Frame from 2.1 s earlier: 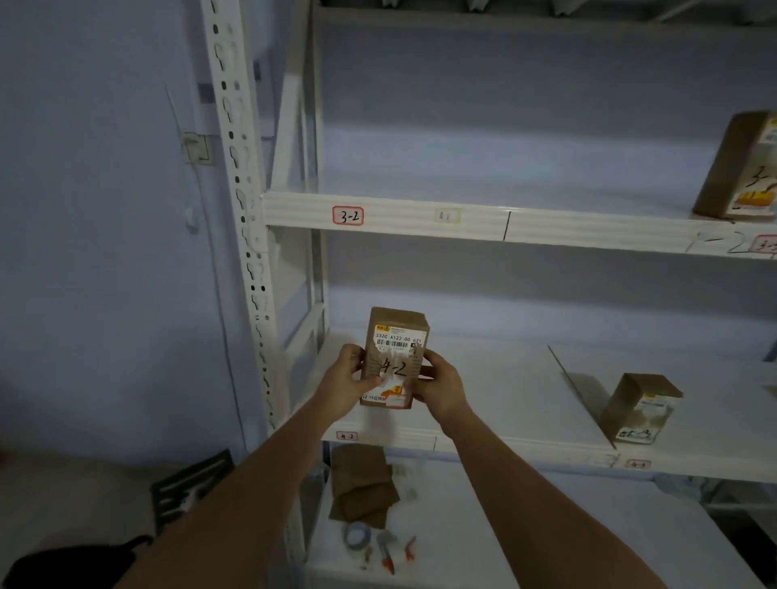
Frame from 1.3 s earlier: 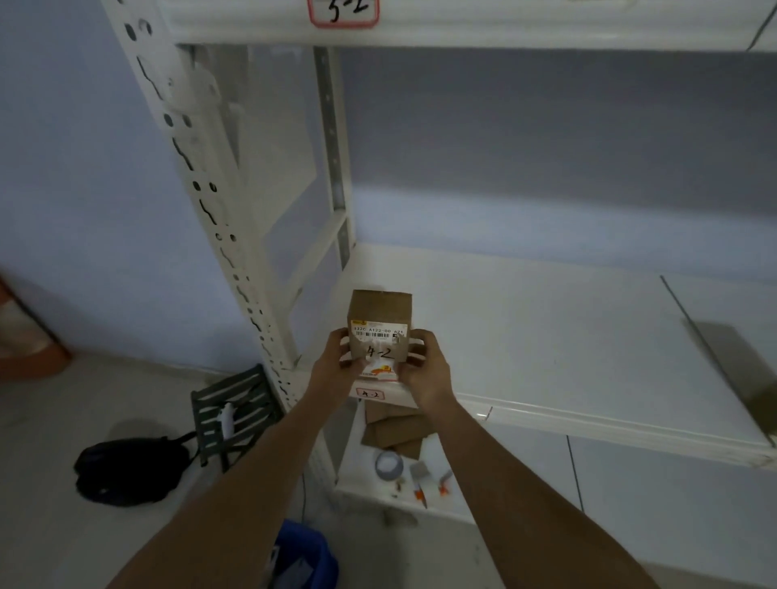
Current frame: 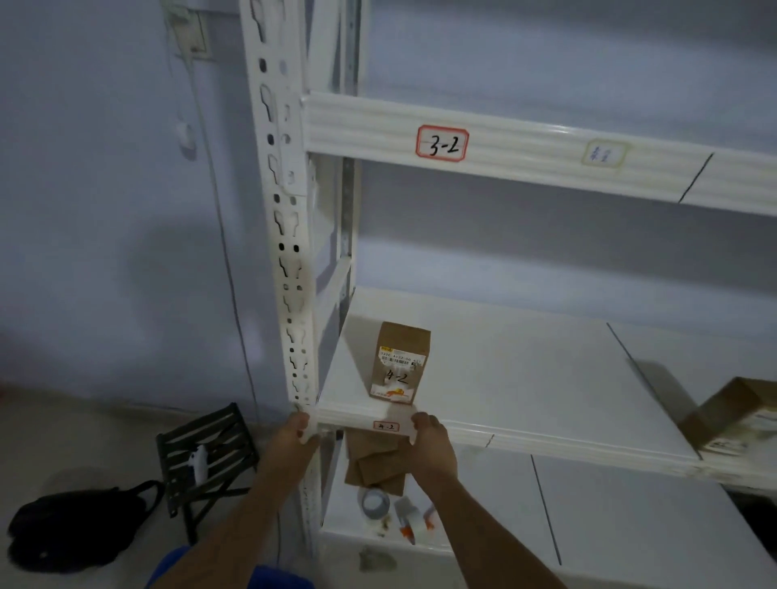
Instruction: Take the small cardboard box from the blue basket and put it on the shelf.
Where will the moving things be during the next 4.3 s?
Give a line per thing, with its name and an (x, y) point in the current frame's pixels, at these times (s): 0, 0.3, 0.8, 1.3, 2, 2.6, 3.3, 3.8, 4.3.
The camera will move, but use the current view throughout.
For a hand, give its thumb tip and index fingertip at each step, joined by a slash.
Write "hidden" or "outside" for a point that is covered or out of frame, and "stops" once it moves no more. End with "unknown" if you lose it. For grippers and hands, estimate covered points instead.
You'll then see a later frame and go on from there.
left hand: (315, 437)/(316, 432) (242, 458)/(238, 456) outside outside outside outside outside outside unknown
right hand: (406, 437)/(410, 420) (309, 447)/(319, 442) (58, 543)/(70, 552) outside outside outside outside outside unknown

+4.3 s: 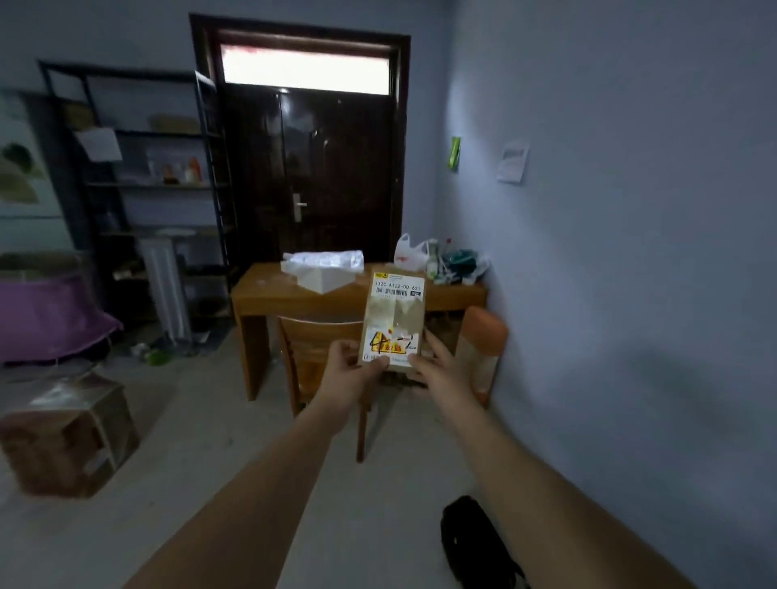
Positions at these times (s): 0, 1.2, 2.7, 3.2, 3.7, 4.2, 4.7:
small cardboard box marked 4-2 over a yellow patch: (393, 321) (460, 213) hidden hidden hidden hidden hidden
left hand: (387, 361)/(366, 349) (456, 264)/(423, 231) unknown
right hand: (407, 355)/(418, 326) (483, 263)/(493, 227) unknown

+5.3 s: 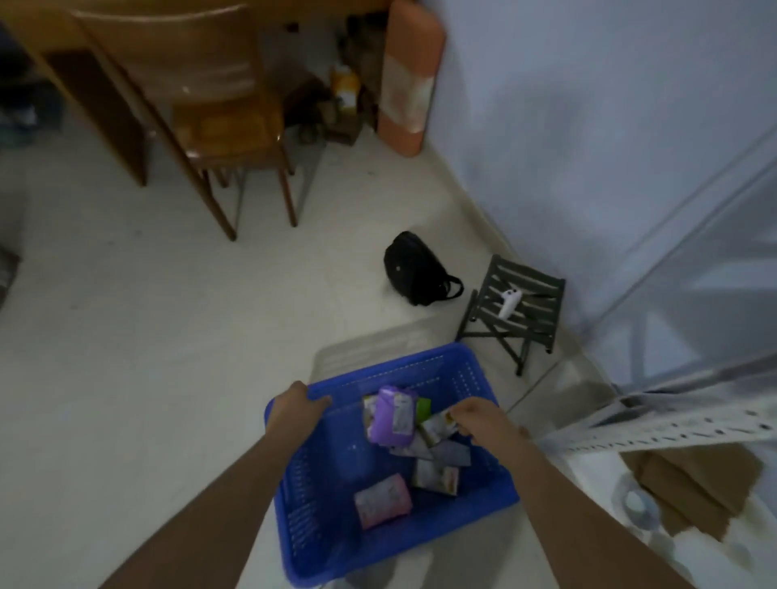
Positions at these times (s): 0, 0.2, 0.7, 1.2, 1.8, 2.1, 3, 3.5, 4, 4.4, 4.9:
small cardboard box marked 3-2: (436, 477) (436, 477) (436, 477) (435, 475) (416, 445) (382, 347) hidden hidden hidden hidden hidden
left hand: (328, 395)/(308, 399) (330, 419)/(309, 417) (374, 461)/(360, 463) (420, 473)/(409, 470) (403, 442)/(394, 437) (368, 342)/(357, 329) unknown
right hand: (456, 414)/(461, 430) (429, 434)/(431, 447) (435, 468)/(440, 472) (450, 474)/(456, 469) (433, 450)/(433, 443) (401, 367)/(406, 359) unknown

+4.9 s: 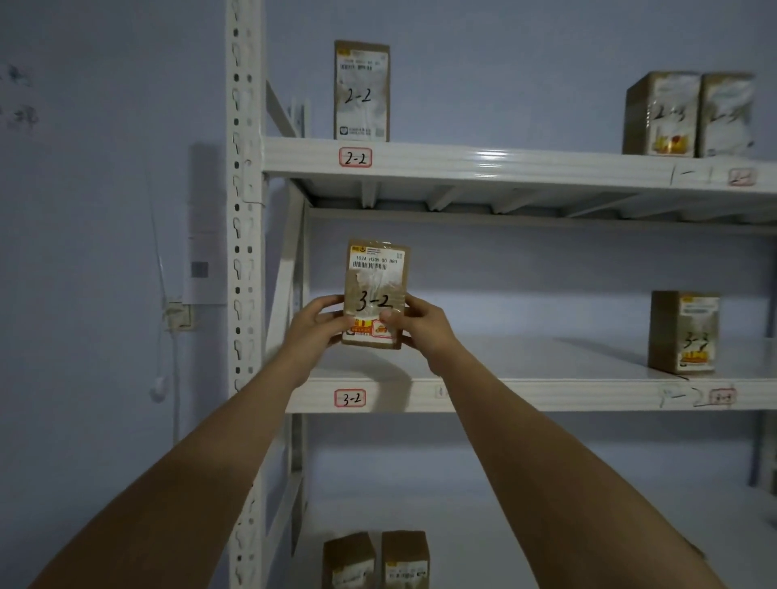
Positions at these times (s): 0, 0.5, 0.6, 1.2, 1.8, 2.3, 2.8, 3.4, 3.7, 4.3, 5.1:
small cardboard box marked 3-2: (375, 295) (359, 329) stops
left hand: (354, 319)/(349, 299) (342, 355)/(336, 337) (342, 355)/(336, 338) (344, 357)/(335, 338) (267, 413)/(263, 407) outside unknown
right hand: (382, 317)/(386, 299) (367, 347)/(378, 334) (367, 348)/(380, 333) (367, 362)/(376, 350) (332, 395)/(333, 400) outside outside outside outside outside outside

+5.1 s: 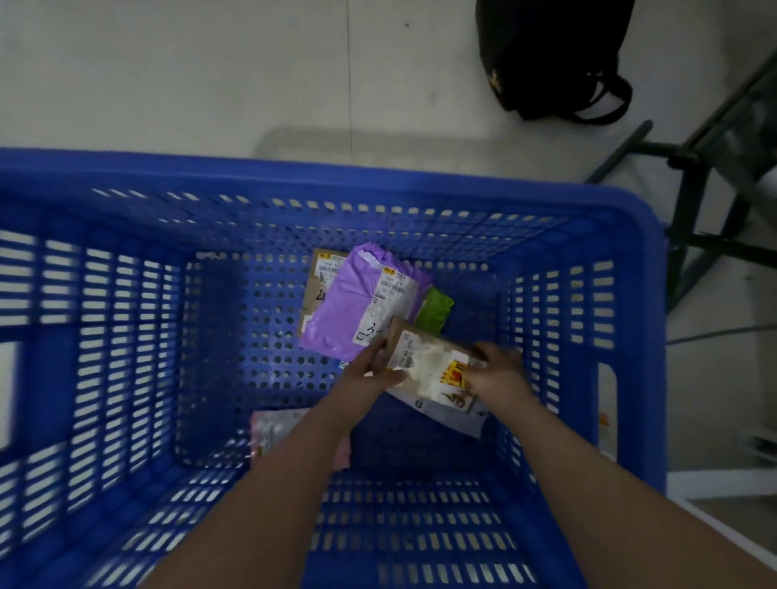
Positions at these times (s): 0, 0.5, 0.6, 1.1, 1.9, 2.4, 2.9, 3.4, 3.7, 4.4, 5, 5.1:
small cardboard box marked 4-4: (432, 367) (347, 282) (319, 244) hidden hidden hidden hidden hidden hidden hidden hidden hidden
left hand: (405, 371)/(387, 337) (280, 184)/(278, 160) (223, 90)/(224, 57) unknown
right hand: (471, 366)/(472, 345) (390, 334)/(391, 336) (363, 313)/(367, 311) unknown

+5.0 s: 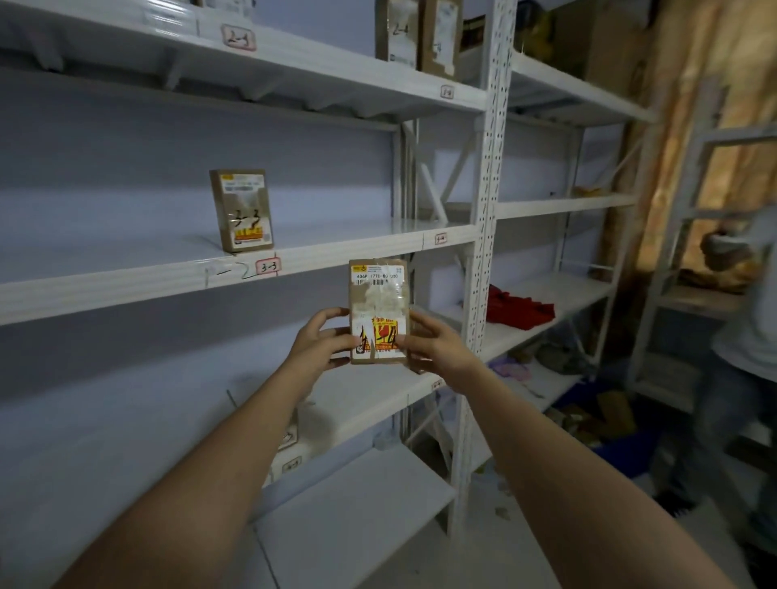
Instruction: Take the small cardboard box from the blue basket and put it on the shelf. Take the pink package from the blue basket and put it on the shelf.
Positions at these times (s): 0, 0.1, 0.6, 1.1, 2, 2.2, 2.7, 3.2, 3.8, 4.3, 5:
small cardboard box marked 4-4: (379, 311) (403, 314) (417, 333) (394, 367) (386, 381) (385, 382) (385, 377) (379, 369) (379, 369) hidden hidden
left hand: (360, 337)/(351, 313) (393, 335)/(384, 313) (411, 343)/(402, 322) (392, 368)/(383, 352) (399, 376)/(386, 365) (400, 380)/(382, 371) (399, 374)/(390, 372) (394, 393)/(374, 387) (157, 570)/outside unknown
right hand: (395, 343)/(397, 314) (425, 340)/(424, 314) (435, 341)/(431, 323) (406, 360)/(405, 354) (413, 368)/(409, 366) (410, 372)/(409, 376) (411, 369)/(409, 373) (415, 378)/(416, 372) (217, 502)/(208, 506) outside unknown

